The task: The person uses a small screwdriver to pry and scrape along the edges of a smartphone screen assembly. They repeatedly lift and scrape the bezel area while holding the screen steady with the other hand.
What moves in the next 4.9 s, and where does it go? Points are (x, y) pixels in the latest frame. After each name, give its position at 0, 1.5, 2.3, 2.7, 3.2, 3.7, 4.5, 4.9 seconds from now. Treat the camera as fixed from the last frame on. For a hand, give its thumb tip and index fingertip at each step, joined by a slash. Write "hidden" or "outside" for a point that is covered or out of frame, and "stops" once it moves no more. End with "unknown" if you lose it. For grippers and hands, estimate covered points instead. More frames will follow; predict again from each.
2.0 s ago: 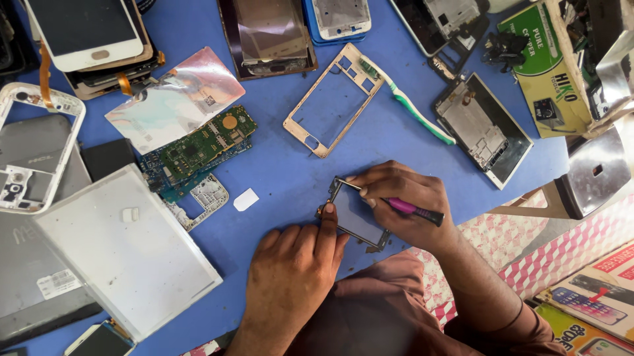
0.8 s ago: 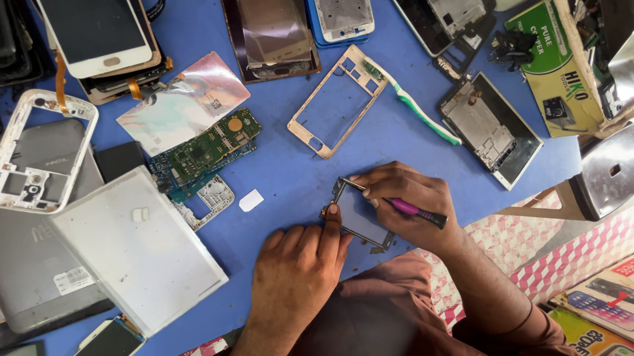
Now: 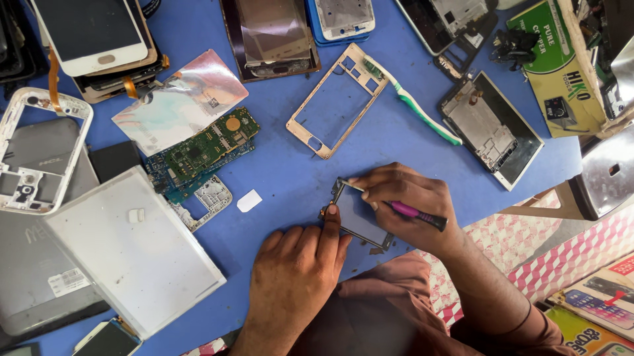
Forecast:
purple and black screwdriver: (399, 207) (398, 210) (397, 205) (404, 208) (409, 206) (438, 199) (428, 192) (434, 194)
left hand: (347, 240)/(333, 208) (347, 240)/(333, 208) (347, 240)/(332, 209) (348, 241)/(334, 209) (351, 244)/(338, 217) (350, 204)/(351, 190) (289, 300)/(274, 318) outside
right hand: (378, 204)/(372, 197) (375, 204)/(370, 198) (375, 200)/(371, 194) (378, 205)/(374, 198) (381, 201)/(380, 194) (413, 190)/(410, 181) (411, 203)/(401, 173) (424, 203)/(410, 170)

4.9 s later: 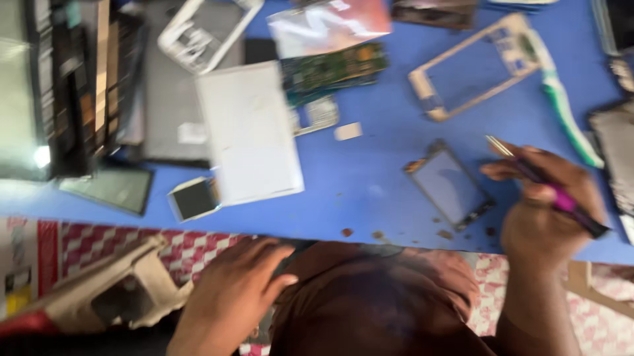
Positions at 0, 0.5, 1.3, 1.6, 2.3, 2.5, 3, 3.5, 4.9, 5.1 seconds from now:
purple and black screwdriver: (551, 190) hidden hidden (473, 212) (517, 203) (520, 204) (520, 200) (524, 231) (523, 291) (614, 289)
black-bordered transparent phone touchscreen: (449, 185) (449, 185) (449, 185) (449, 185) (455, 206) (455, 210) (453, 212) (451, 218) (435, 278) (453, 251)
left hand: (289, 277)/(284, 248) (285, 274)/(282, 262) (243, 242)/(238, 232) (259, 231)/(254, 221) (406, 257)/(401, 229) (424, 228)/(422, 185) (429, 227)/(425, 194) (427, 226)/(430, 180) (418, 271)/(424, 249) (430, 242)/(442, 218)

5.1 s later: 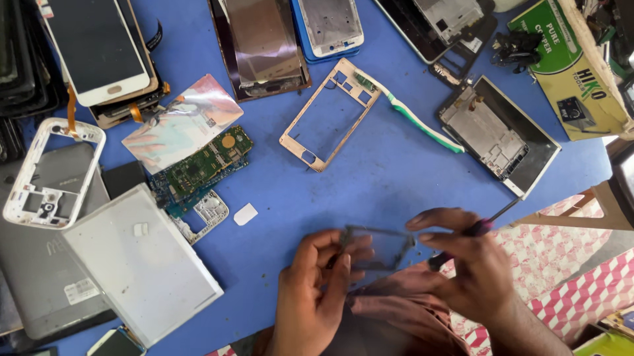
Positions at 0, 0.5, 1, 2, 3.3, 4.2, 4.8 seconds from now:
purple and black screwdriver: (472, 232) (509, 249) (426, 241) (419, 240) (423, 239) (427, 246) (424, 239)
black-bordered transparent phone touchscreen: (376, 249) (376, 232) (369, 241) (366, 251) (372, 251) stops
left hand: (347, 259)/(347, 233) (347, 231)/(348, 214) (354, 234)/(349, 204) (356, 232)/(350, 221) (358, 233)/(357, 214) stops
right hand: (417, 268)/(430, 238) (595, 254)/(484, 211) (415, 236)/(407, 223) (388, 245)/(398, 230) (394, 238)/(406, 228) (406, 259)/(405, 232) (399, 238)/(408, 227)

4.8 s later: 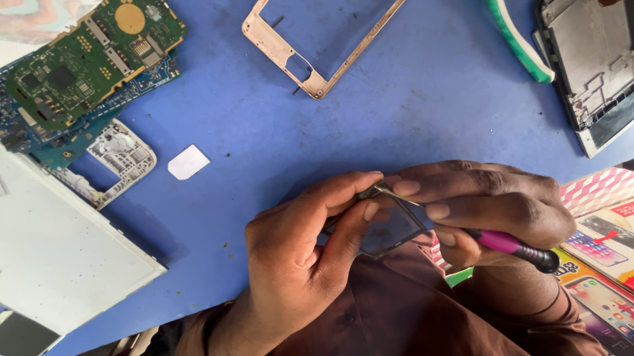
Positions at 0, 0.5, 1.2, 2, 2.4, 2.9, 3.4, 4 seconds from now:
purple and black screwdriver: (474, 233) (467, 240) (471, 236) (467, 235) (463, 240) (460, 242) (457, 226) (458, 237)
left hand: (370, 200)/(368, 173) (373, 198)/(363, 182) (369, 199)/(364, 182) (375, 207)/(364, 170) (371, 205)/(365, 169) (366, 196)/(359, 172) (372, 195)/(357, 181) (371, 196)/(358, 169)
right hand: (429, 219)/(448, 205) (418, 229)/(434, 212) (425, 220)/(433, 210) (422, 234)/(432, 216) (411, 223)/(428, 216) (404, 231)/(420, 216) (406, 193)/(421, 194) (409, 234)/(425, 213)

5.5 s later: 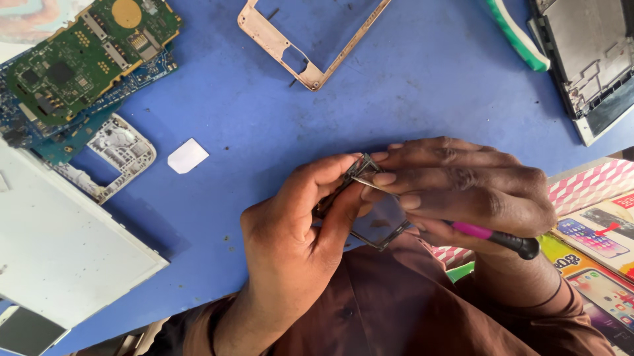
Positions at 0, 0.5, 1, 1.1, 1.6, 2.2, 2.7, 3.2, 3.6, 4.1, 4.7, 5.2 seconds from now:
purple and black screwdriver: (452, 223) (451, 223) (456, 222) (459, 218) (453, 221) (457, 222) (456, 219) (462, 225) (454, 224) (455, 226) (473, 209) (490, 225)
black-bordered transparent phone touchscreen: (369, 206) (369, 207) (372, 209) (373, 209) (371, 212) (372, 214) (372, 212) (370, 214) (368, 214) (368, 212) (361, 227) (375, 211)
left hand: (359, 183)/(353, 157) (360, 182)/(351, 161) (361, 184)/(354, 160) (359, 185)/(352, 161) (359, 184)/(355, 162) (356, 184)/(352, 162) (359, 186)/(350, 163) (356, 184)/(350, 165) (358, 185)/(350, 168) (360, 182)/(350, 172) (378, 197)/(350, 158) (388, 202)/(365, 167)
right hand: (404, 224)/(413, 200) (395, 206)/(415, 198) (404, 211)/(418, 202) (397, 201)/(416, 193) (405, 215)/(417, 203) (408, 221)/(413, 198) (394, 214)/(413, 195) (412, 221)/(415, 206) (405, 218)/(414, 202) (402, 212)/(416, 199) (414, 184)/(432, 174) (424, 199)/(453, 191)

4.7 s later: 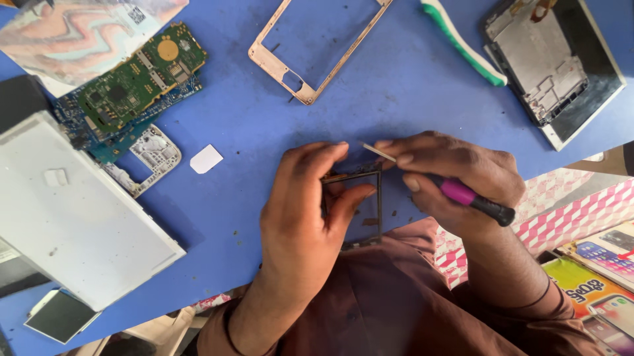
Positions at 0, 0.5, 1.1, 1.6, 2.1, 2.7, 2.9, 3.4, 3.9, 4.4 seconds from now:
purple and black screwdriver: (444, 185) (463, 202) (446, 191) (451, 187) (451, 186) (448, 189) stops
black-bordered transparent phone touchscreen: (353, 208) (364, 193) (360, 185) stops
left hand: (367, 184)/(341, 148) (376, 186)/(352, 155) (370, 198)/(355, 170) (368, 195)/(355, 173) (368, 198)/(352, 179) (369, 200)/(352, 185) (369, 199)/(353, 183) stops
right hand: (394, 167)/(408, 158) (407, 185)/(429, 174) (395, 175)/(411, 165) (401, 167)/(419, 159) (401, 170)/(415, 162) (400, 172)/(413, 164) (398, 171)/(414, 158) stops

